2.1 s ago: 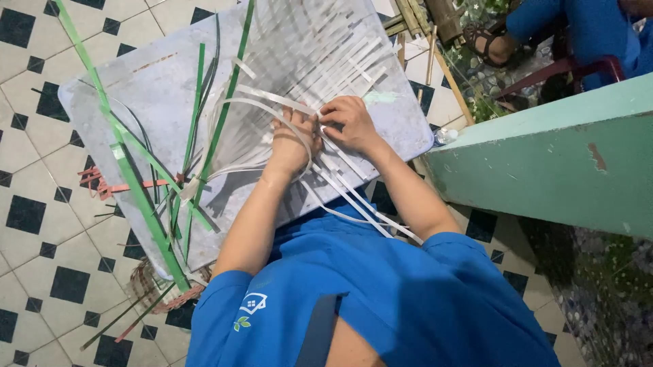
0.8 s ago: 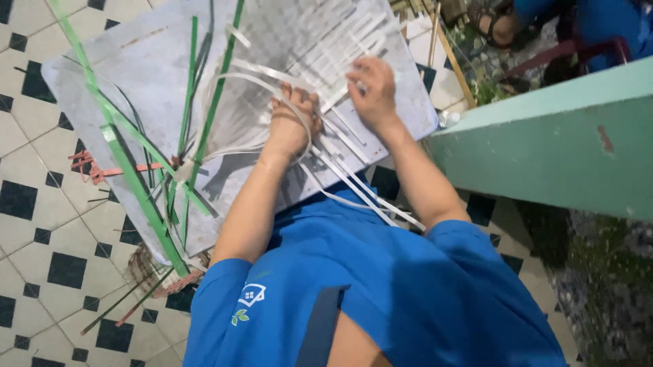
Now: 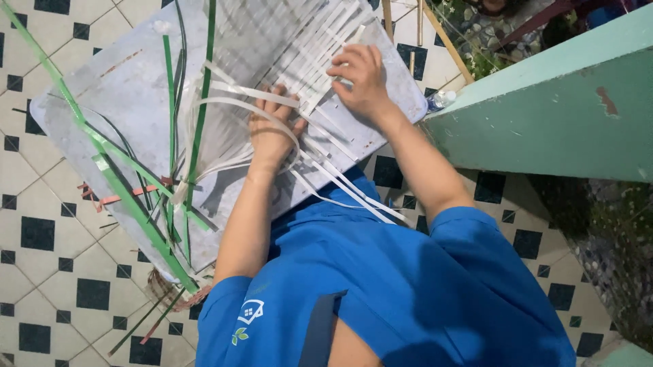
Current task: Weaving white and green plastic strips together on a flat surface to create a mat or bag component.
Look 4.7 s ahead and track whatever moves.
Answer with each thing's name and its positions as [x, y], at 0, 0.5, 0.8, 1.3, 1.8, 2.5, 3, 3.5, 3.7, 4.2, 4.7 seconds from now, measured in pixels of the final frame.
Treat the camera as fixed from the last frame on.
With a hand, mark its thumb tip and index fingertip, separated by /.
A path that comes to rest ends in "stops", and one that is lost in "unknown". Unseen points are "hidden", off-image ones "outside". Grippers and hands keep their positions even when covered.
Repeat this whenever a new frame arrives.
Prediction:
left hand: [303, 124]/[295, 97] [299, 124]/[294, 99] [298, 123]/[294, 99] [298, 117]/[304, 94] [302, 128]/[315, 99] [299, 128]/[318, 99] [301, 128]/[319, 101] [304, 122]/[319, 103] [305, 126]/[319, 102] [308, 125]/[317, 99] [296, 123]/[308, 89]
right hand: [331, 80]/[328, 76] [327, 93]/[326, 80] [331, 100]/[330, 84] [322, 93]/[322, 95] [330, 90]/[329, 79] [333, 100]/[338, 99] [338, 93]/[333, 88] [335, 84]/[332, 78] [334, 84]/[332, 77] [329, 96]/[325, 99] [329, 106]/[325, 104]

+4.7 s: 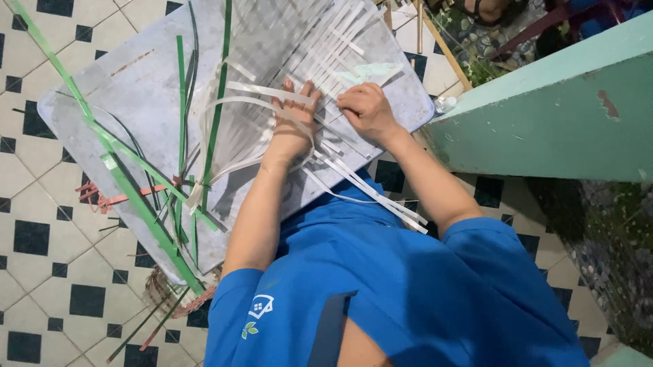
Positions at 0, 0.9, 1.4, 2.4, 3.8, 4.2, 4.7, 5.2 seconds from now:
left hand: [307, 124]/[320, 91] [314, 118]/[315, 78] [309, 107]/[302, 67] [308, 120]/[318, 80] [301, 128]/[294, 108] [305, 128]/[299, 97] [302, 128]/[294, 102] [305, 127]/[297, 102]
right hand: [340, 108]/[336, 106] [345, 107]/[342, 102] [361, 102]/[357, 93] [342, 95]/[340, 87] [314, 110]/[318, 97] [320, 110]/[318, 97] [357, 103]/[362, 101] [349, 112]/[350, 108]

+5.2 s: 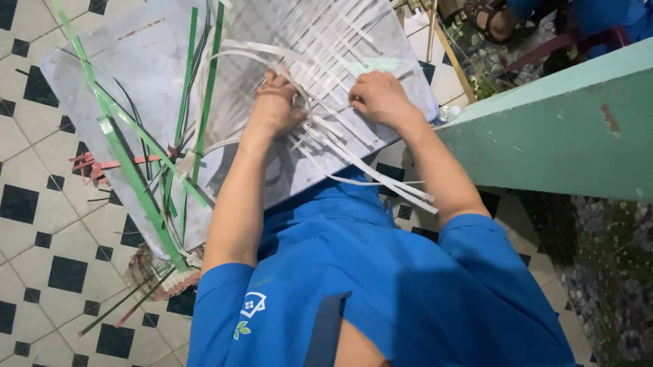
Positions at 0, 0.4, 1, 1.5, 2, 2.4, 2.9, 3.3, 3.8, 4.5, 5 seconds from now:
white woven plastic strip mat: [280, 46] [281, 46] [279, 54] [282, 54] [283, 62] [290, 61] [291, 64] [282, 57] [282, 58] [285, 62] [288, 63]
left hand: [307, 115]/[301, 90] [305, 112]/[299, 86] [316, 113]/[312, 85] [312, 106]/[312, 88] [307, 124]/[310, 104] [309, 123]/[312, 103] [309, 123]/[312, 101] [305, 116]/[306, 105] [309, 119]/[308, 99] [327, 116]/[306, 87] [325, 116]/[310, 94]
right hand: [352, 104]/[354, 100] [330, 136]/[319, 115] [328, 130]/[323, 123] [358, 95]/[356, 85] [369, 127]/[372, 127] [333, 133]/[335, 131] [327, 121]/[333, 123] [328, 112]/[333, 113] [328, 112]/[327, 101] [338, 97]/[341, 94] [354, 97]/[355, 93]

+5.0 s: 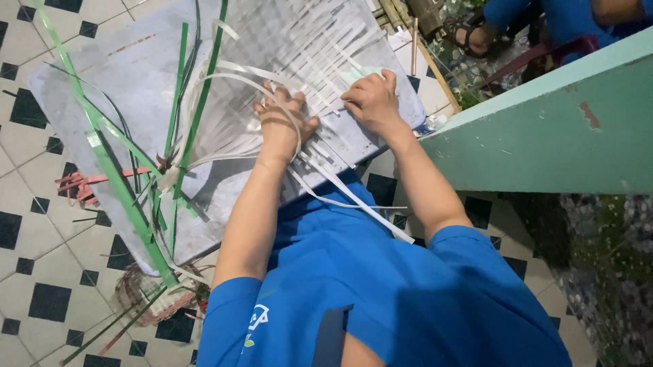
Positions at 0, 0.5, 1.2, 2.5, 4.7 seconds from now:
white woven plastic strip mat: [280, 71] [282, 72] [291, 71] [278, 88] [293, 76]
left hand: [318, 121]/[302, 100] [317, 120]/[300, 97] [322, 117]/[312, 86] [194, 117]/[187, 100] [262, 139]/[263, 123]
right hand: [345, 103]/[346, 99] [348, 98]/[344, 91] [351, 97]/[345, 96] [317, 158]/[312, 127] [300, 145]/[298, 121]

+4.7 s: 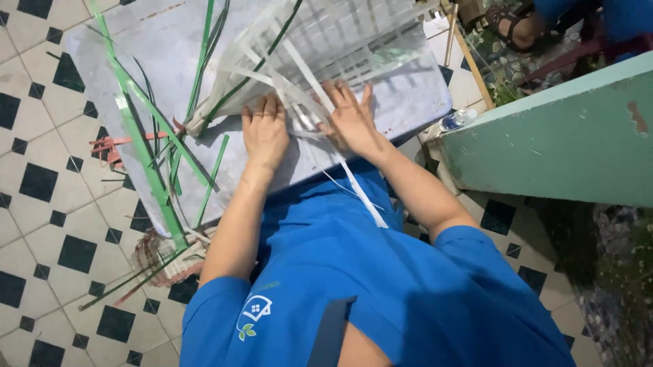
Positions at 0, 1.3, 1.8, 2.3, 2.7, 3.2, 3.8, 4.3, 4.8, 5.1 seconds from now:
white woven plastic strip mat: [314, 53] [316, 36] [312, 42] [311, 43] [307, 40] stops
left hand: [278, 116]/[281, 99] [298, 77]/[299, 66] [315, 90]/[311, 67] [324, 108]/[322, 81] [330, 103]/[320, 74] [319, 86]/[312, 70] [306, 80]/[312, 69] [317, 84]/[310, 75] [329, 85]/[308, 69] [327, 79]/[310, 70]
right hand: [316, 125]/[316, 101] [328, 84]/[305, 80] [340, 89]/[337, 91] [372, 90]/[374, 82] [375, 82]/[376, 79] [369, 66]/[371, 62] [355, 79]/[357, 72] [346, 65]/[349, 73] [364, 58]/[362, 57] [368, 64]/[369, 59]

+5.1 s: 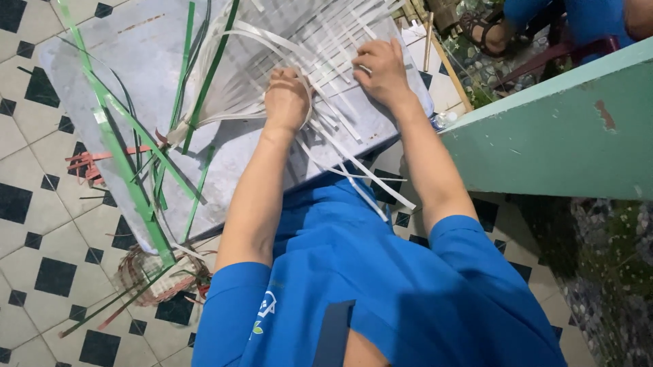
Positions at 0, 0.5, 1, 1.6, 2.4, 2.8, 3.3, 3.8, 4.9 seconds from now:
white woven plastic strip mat: [290, 49] [292, 49] [291, 50] [293, 49] [292, 49] [291, 51] [291, 47] [293, 49] [277, 40]
left hand: [314, 87]/[297, 79] [309, 84]/[305, 87] [304, 87]/[303, 89] [308, 91]/[301, 84] [317, 102]/[300, 76] [316, 99]/[300, 83] [310, 98]/[305, 83] [230, 66]/[203, 27] [203, 54]/[199, 37]
right hand: [353, 71]/[354, 67] [361, 87]/[362, 81] [370, 75]/[372, 72] [378, 85]/[379, 88] [366, 72]/[366, 75] [318, 101]/[316, 88] [306, 87]/[295, 80] [322, 95]/[306, 91] [313, 109]/[315, 99]

